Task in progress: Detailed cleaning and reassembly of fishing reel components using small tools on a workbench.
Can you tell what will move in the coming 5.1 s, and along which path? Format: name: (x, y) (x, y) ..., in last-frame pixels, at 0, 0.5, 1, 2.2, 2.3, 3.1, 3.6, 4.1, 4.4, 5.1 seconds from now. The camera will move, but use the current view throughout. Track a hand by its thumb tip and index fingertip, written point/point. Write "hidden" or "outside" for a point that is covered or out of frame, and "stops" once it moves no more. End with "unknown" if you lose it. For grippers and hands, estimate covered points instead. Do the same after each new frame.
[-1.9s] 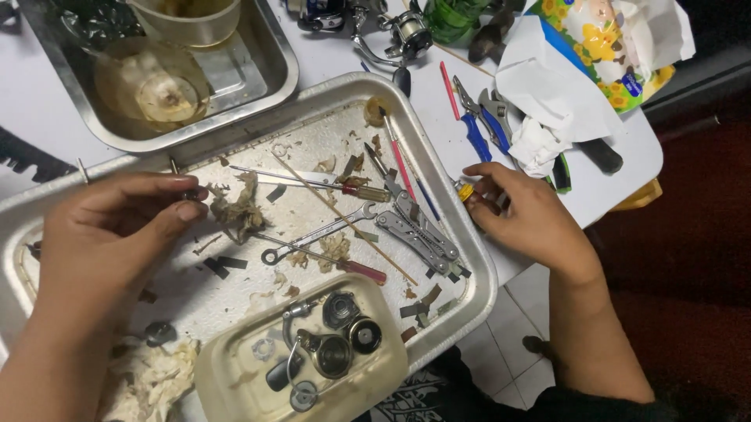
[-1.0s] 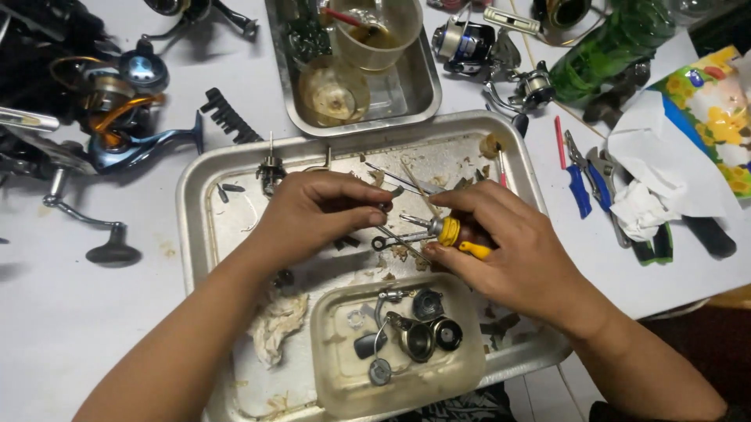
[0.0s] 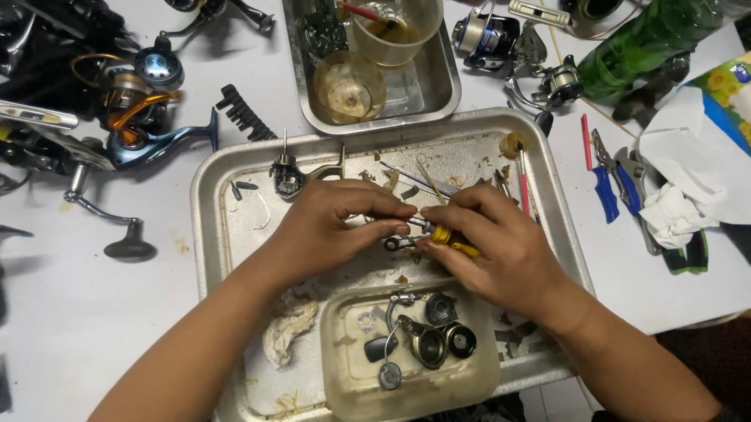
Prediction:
stubby yellow and brown screwdriver: (451, 239) (453, 238) (452, 239) (449, 243) (454, 241) (451, 249) (455, 244) (449, 249) (451, 250) (452, 262)
left hand: (408, 231)/(414, 215) (406, 242)/(415, 222) (409, 237)/(416, 221) (411, 236)/(406, 229) (408, 238)/(409, 228) (412, 241)/(392, 240) (405, 236)/(408, 225) (413, 245)/(390, 243) (414, 247)/(390, 245) (413, 261)/(383, 259)
right hand: (421, 247)/(430, 214) (421, 257)/(424, 219) (421, 256)/(428, 216) (429, 245)/(437, 217) (426, 257)/(435, 224) (426, 261)/(431, 225) (427, 256)/(437, 222) (427, 260)/(432, 227) (429, 259)/(435, 229) (431, 281)/(425, 254)

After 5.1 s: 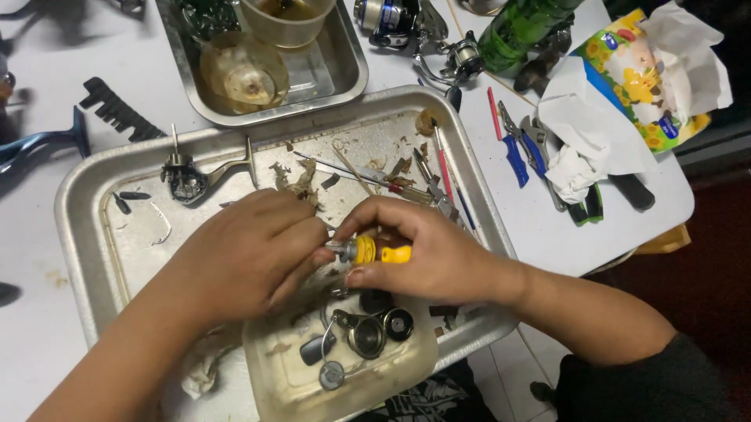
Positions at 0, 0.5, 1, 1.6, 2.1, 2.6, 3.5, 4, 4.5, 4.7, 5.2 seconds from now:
stubby yellow and brown screwdriver: (373, 251) (390, 263) (396, 294) (425, 296) (436, 282) (437, 272) (422, 226) (377, 246) (382, 185) (371, 199) (364, 186)
small dark metal reel part: hidden hidden hidden hidden hidden hidden (374, 198) (332, 218) (334, 143) (318, 159) (313, 154)
left hand: (333, 256)/(303, 259) (356, 278)/(329, 287) (368, 288)/(331, 290) (387, 309)/(349, 309) (392, 309)/(364, 317) (393, 275)/(369, 246) (242, 110)/(352, 52) (88, 54)/outside (15, 67)/outside (1, 67)/outside (70, 41)/outside
right hand: (355, 274)/(345, 247) (381, 279)/(396, 263) (395, 294)/(392, 276) (401, 312)/(419, 295) (434, 304)/(444, 283) (439, 272)/(457, 258) (406, 243)/(428, 195) (363, 254)/(375, 220) (362, 229)/(368, 200) (353, 233)/(354, 205) (352, 190)/(358, 164)

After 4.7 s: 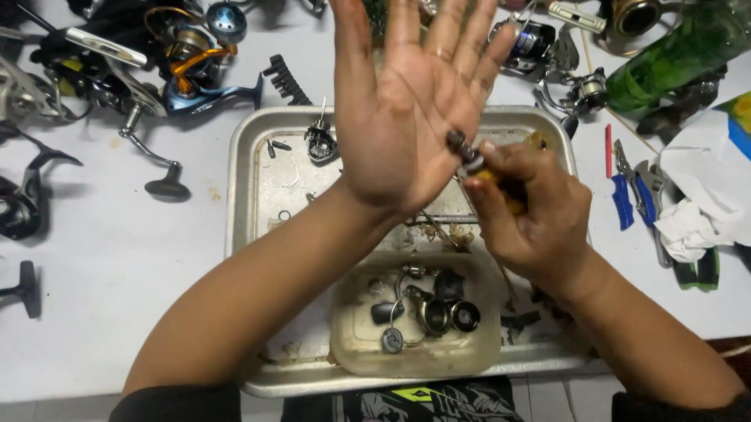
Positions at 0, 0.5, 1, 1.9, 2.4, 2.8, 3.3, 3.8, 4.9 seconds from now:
stubby yellow and brown screwdriver: (490, 183) (483, 174) (471, 191) (454, 209) (454, 206) (453, 214) (450, 211) (454, 213) (465, 187)
small dark metal reel part: (455, 140) (448, 138) (423, 174) hidden hidden hidden hidden hidden (416, 164)
left hand: (338, 17)/outside (356, 12)/outside (422, 186)/(437, 164) (414, 199)/(394, 199) (413, 202)/(413, 193) (413, 204)/(398, 204) (415, 203)/(405, 200) (419, 210)/(398, 203) (418, 181)/(428, 161)
right hand: (465, 210)/(475, 184) (473, 174)/(482, 154) (456, 193)/(456, 182) (433, 220)/(435, 198) (431, 220)/(436, 196) (433, 227)/(433, 201) (430, 226)/(432, 199) (436, 229)/(434, 202) (441, 195)/(445, 173)

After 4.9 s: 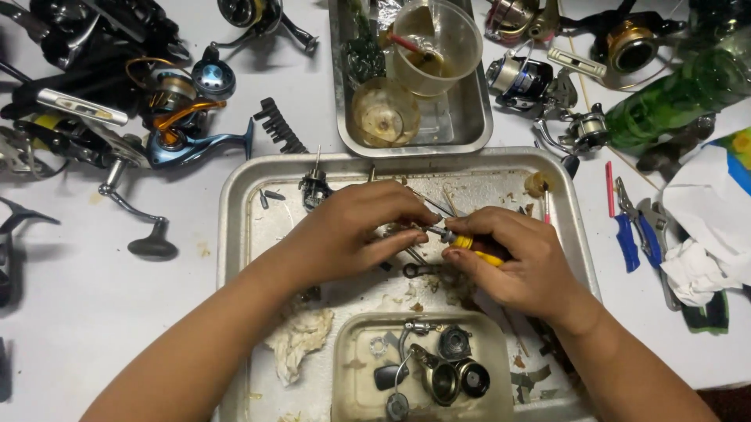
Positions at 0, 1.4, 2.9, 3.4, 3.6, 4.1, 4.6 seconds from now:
stubby yellow and brown screwdriver: (473, 246) (466, 256) (474, 261) (483, 270) (482, 271) (489, 267) (489, 240)
small dark metal reel part: (420, 225) (424, 233) (427, 249) (432, 266) (434, 267) (443, 267) (424, 212)
left hand: (423, 243)/(433, 221) (422, 239)/(431, 231) (426, 255)/(434, 244) (422, 267)/(438, 262) (424, 268)/(439, 262) (428, 271)/(439, 261) (421, 230)/(426, 203)
right hand: (447, 254)/(451, 230) (439, 256)/(443, 239) (448, 262)/(444, 242) (445, 269)/(435, 255) (445, 270)/(434, 257) (452, 264)/(446, 255) (454, 228)/(448, 214)

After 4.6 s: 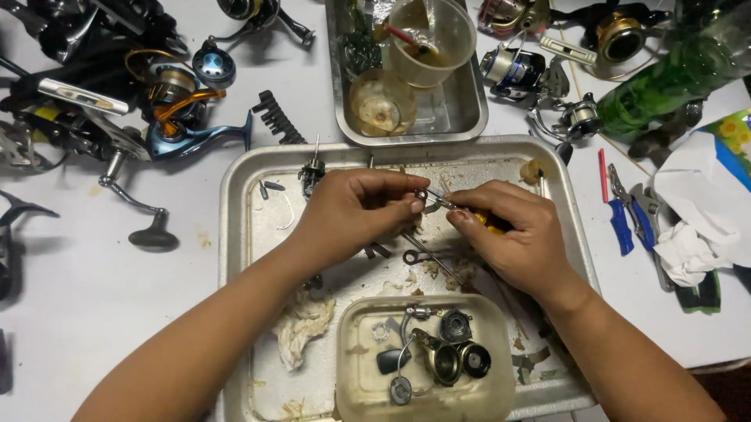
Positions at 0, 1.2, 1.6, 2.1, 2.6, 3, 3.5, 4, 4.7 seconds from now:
stubby yellow and brown screwdriver: (485, 219) (465, 230) (464, 232) (462, 235) (465, 237) (461, 240) (460, 247) (471, 253) (492, 313)
small dark metal reel part: (420, 195) (428, 212) (429, 215) hidden hidden hidden hidden hidden hidden
left hand: (418, 211)/(422, 186) (425, 216)/(433, 200) (424, 217)/(434, 205) (426, 224)/(439, 212) (425, 228)/(436, 220) (424, 231)/(431, 224) (427, 238)/(420, 227) (428, 264)/(414, 252) (432, 308)/(402, 307)
right hand: (450, 208)/(444, 195) (442, 216)/(440, 208) (439, 219)/(437, 214) (438, 223)/(436, 216) (443, 227)/(440, 222) (443, 230)/(441, 223) (438, 238)/(437, 229) (434, 254)/(432, 251) (458, 315)/(457, 300)

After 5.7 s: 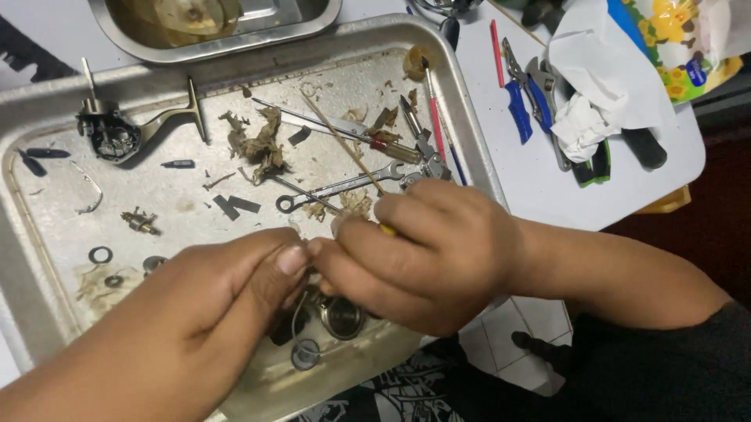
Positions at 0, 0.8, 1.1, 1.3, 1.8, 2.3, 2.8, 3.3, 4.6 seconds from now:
stubby yellow and brown screwdriver: (378, 238) (382, 250) (363, 207) (363, 211) (364, 223) (364, 234) (366, 210) (377, 229) (368, 144)
left hand: (300, 274)/(278, 307) (305, 216)/(284, 248) (300, 200)/(275, 239) (298, 233)/(264, 255) (294, 208)/(295, 249) (311, 220)/(270, 229) (323, 218)/(273, 220) (332, 241)/(275, 242) (303, 161)/(315, 129)
right hand: (335, 275)/(324, 247) (352, 234)/(342, 223) (346, 235)/(334, 199) (341, 270)/(336, 241) (326, 231)/(323, 197) (331, 211)/(319, 206) (315, 219)/(328, 215) (327, 225)/(341, 232) (352, 156)/(333, 146)

